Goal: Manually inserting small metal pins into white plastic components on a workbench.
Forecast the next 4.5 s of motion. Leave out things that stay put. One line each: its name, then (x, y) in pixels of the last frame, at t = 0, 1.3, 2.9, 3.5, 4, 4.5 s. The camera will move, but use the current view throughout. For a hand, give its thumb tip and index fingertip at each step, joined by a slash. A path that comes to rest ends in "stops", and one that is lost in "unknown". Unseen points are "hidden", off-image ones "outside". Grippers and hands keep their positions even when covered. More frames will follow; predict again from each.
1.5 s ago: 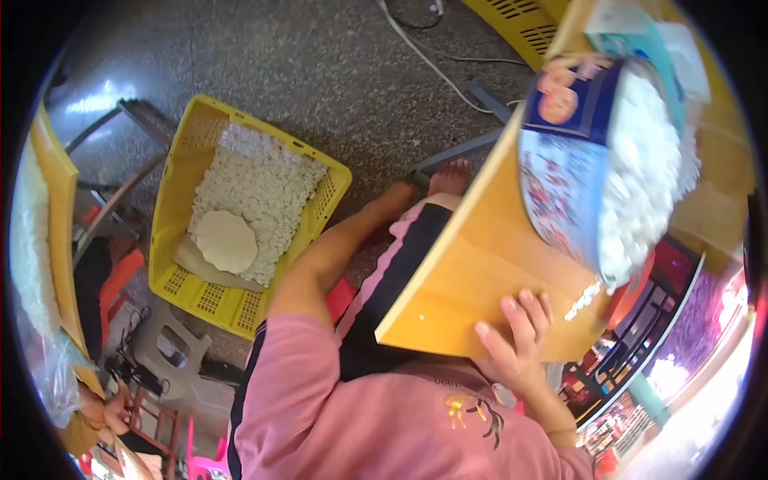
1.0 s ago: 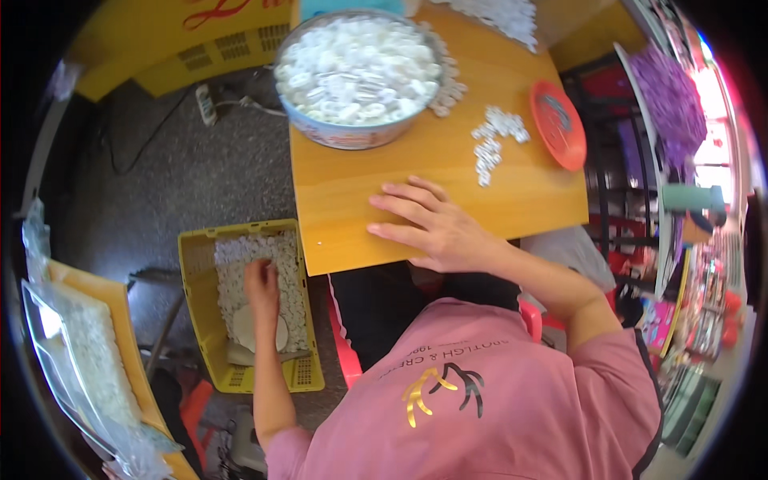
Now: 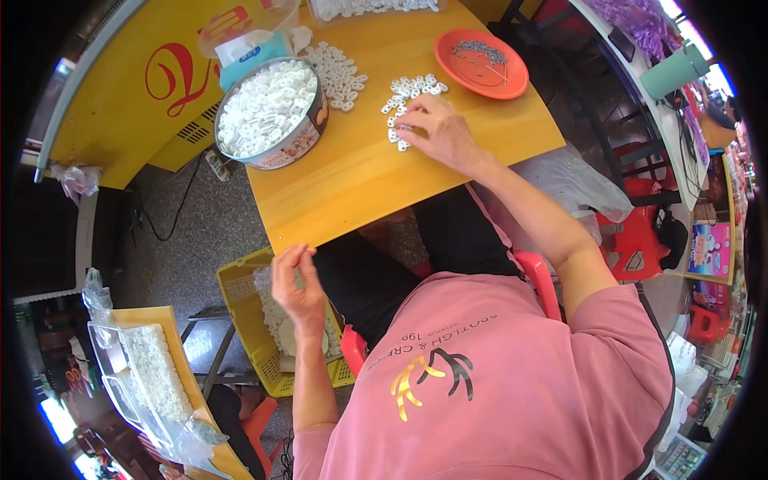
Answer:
white two-hole plastic insert: hidden hidden (433, 96) (436, 115) (436, 115) (429, 114)
left hand: (305, 254)/(304, 246) (388, 166)/(390, 160) stops
right hand: (407, 128)/(406, 121) (419, 96)/(415, 90) (441, 101)/(438, 93) (456, 109)/(457, 104) (444, 133)/(446, 127) (435, 117)/(439, 114)

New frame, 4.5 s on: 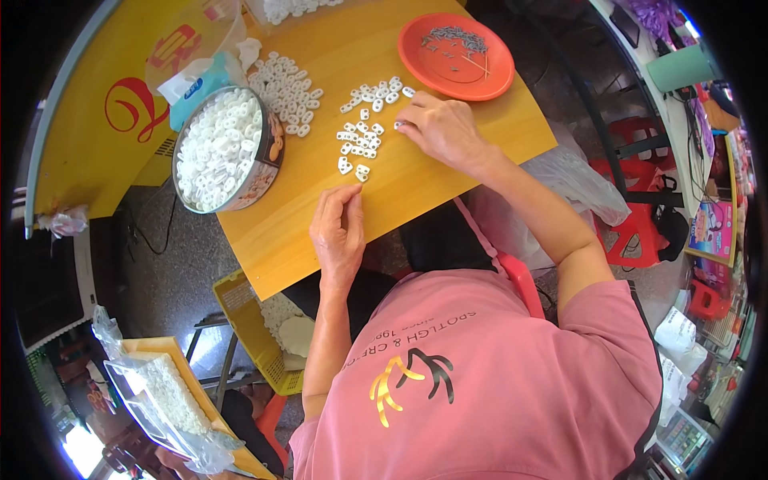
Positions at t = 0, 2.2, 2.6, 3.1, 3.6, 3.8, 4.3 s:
white two-hole plastic insert: (397, 125) (399, 163) (398, 164) (388, 153) (384, 164) (385, 172) (383, 186)
small metal pin: hidden hidden hidden (459, 39) (419, 112) (392, 164) (392, 180)
right hand: (405, 127)/(409, 121) (459, 42)/(454, 37) (469, 49)/(472, 46) (464, 44)/(466, 40) (413, 138)/(400, 135) (404, 158)/(391, 157) (399, 173)/(392, 173)

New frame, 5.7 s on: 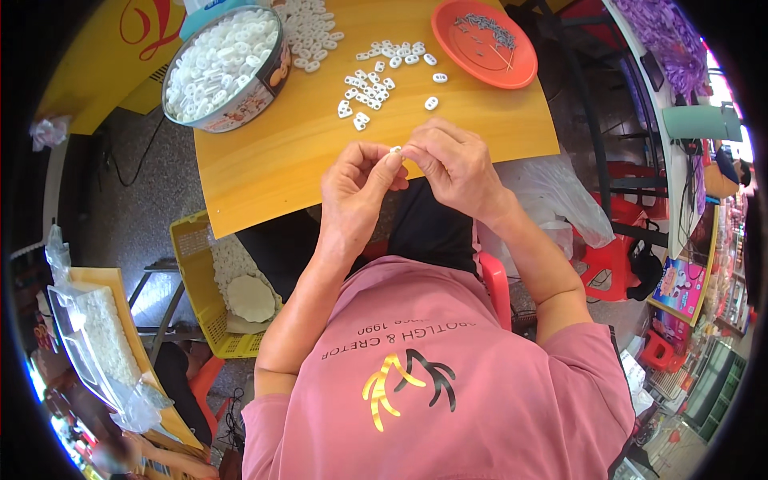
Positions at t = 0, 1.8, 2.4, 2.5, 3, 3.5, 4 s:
white two-hole plastic insert: (395, 150) (399, 130) (398, 127) (400, 128) (397, 128) (388, 130) (387, 145)
white oval plastic cover: (431, 103) (409, 118) (418, 112) (414, 114) (409, 116) (396, 124) (389, 135)
left hand: (396, 156)/(394, 158) (397, 136)/(398, 132) (395, 131)/(397, 129) (397, 132)/(399, 130) (395, 131)/(396, 131) (390, 136)/(389, 140) (383, 149)/(384, 130)
right hand: (407, 149)/(418, 148) (420, 118)/(406, 102) (434, 115)/(424, 102) (432, 116)/(423, 102) (422, 122)/(421, 108) (408, 129)/(406, 121) (406, 133)/(397, 113)

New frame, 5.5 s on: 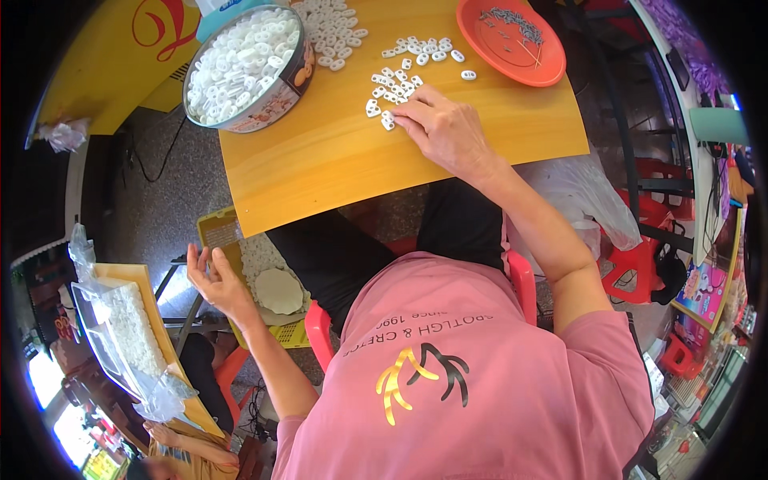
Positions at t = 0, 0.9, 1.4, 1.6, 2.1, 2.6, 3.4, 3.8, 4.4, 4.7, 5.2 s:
white two-hole plastic insert: (388, 115) (423, 116) (446, 110) stops
white two-hole plastic insert: hidden hidden hidden (421, 62) (432, 74) (422, 81) (438, 128) (442, 134) (452, 153) (437, 123) (429, 129)
small metal pin: hidden hidden hidden hidden hidden hidden hidden hidden hidden (517, 31) (438, 123)
left hand: (216, 250)/(193, 243) (398, 148)/(400, 133) (412, 143)/(414, 130) (413, 144)/(415, 131) (414, 145)/(416, 132) (416, 145)/(418, 132) (435, 137)/(434, 128) (437, 139)/(436, 131) (444, 158)/(446, 150) (433, 128)/(431, 126) (426, 135)/(423, 131)
right hand: (403, 119)/(402, 114) (432, 118)/(440, 117) (449, 73)/(446, 69) (436, 64)/(431, 61) (436, 78)/(438, 70) (423, 83)/(427, 77) (458, 126)/(454, 119) (516, 50)/(517, 46) (512, 42)/(516, 39) (522, 34)/(520, 32) (451, 119)/(438, 115)

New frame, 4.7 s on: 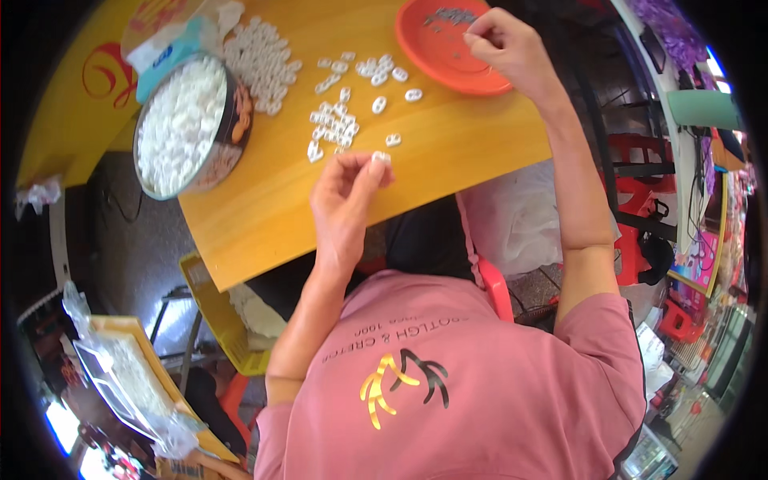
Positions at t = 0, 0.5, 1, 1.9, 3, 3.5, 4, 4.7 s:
white two-hole plastic insert: (382, 157) (366, 178) (367, 198) (370, 200) (367, 204) (368, 201) (371, 191) (375, 203)
small metal pin: (466, 34) (374, 171) (372, 193) hidden (376, 200) (376, 200) hidden hidden
left hand: (377, 164)/(376, 161) (362, 188)/(361, 180) (365, 208)/(361, 201) (368, 209)/(365, 204) (365, 210)/(366, 205) (369, 208)/(364, 204) (370, 196)/(369, 195) (376, 207)/(377, 205)
right hand: (471, 37)/(469, 35) (386, 167)/(374, 160) (381, 186)/(372, 182) unknown

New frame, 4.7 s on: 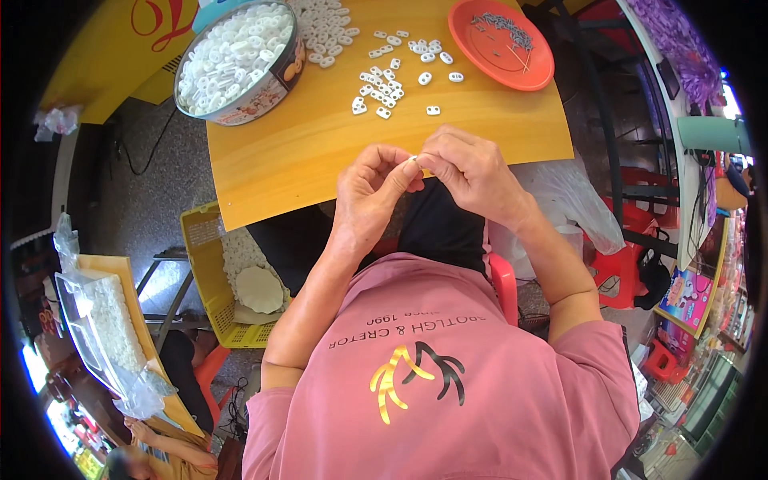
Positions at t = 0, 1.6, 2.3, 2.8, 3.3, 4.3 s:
white two-hole plastic insert: (413, 158) (379, 132) (371, 125) (393, 138) (399, 144) (387, 164)
white oval plastic cover: (425, 78) (417, 78) (408, 128) (417, 123) (412, 130) (388, 156)
left hand: (413, 163)/(412, 164) (376, 135)/(378, 136) (364, 132)/(368, 123) (389, 144)/(388, 138) (395, 146)/(393, 144) (386, 169)/(394, 149)
right hand: (424, 162)/(434, 159) (423, 77)/(415, 76) (419, 132)/(411, 117) (437, 121)/(421, 117) (434, 134)/(422, 120) (410, 153)/(397, 124)

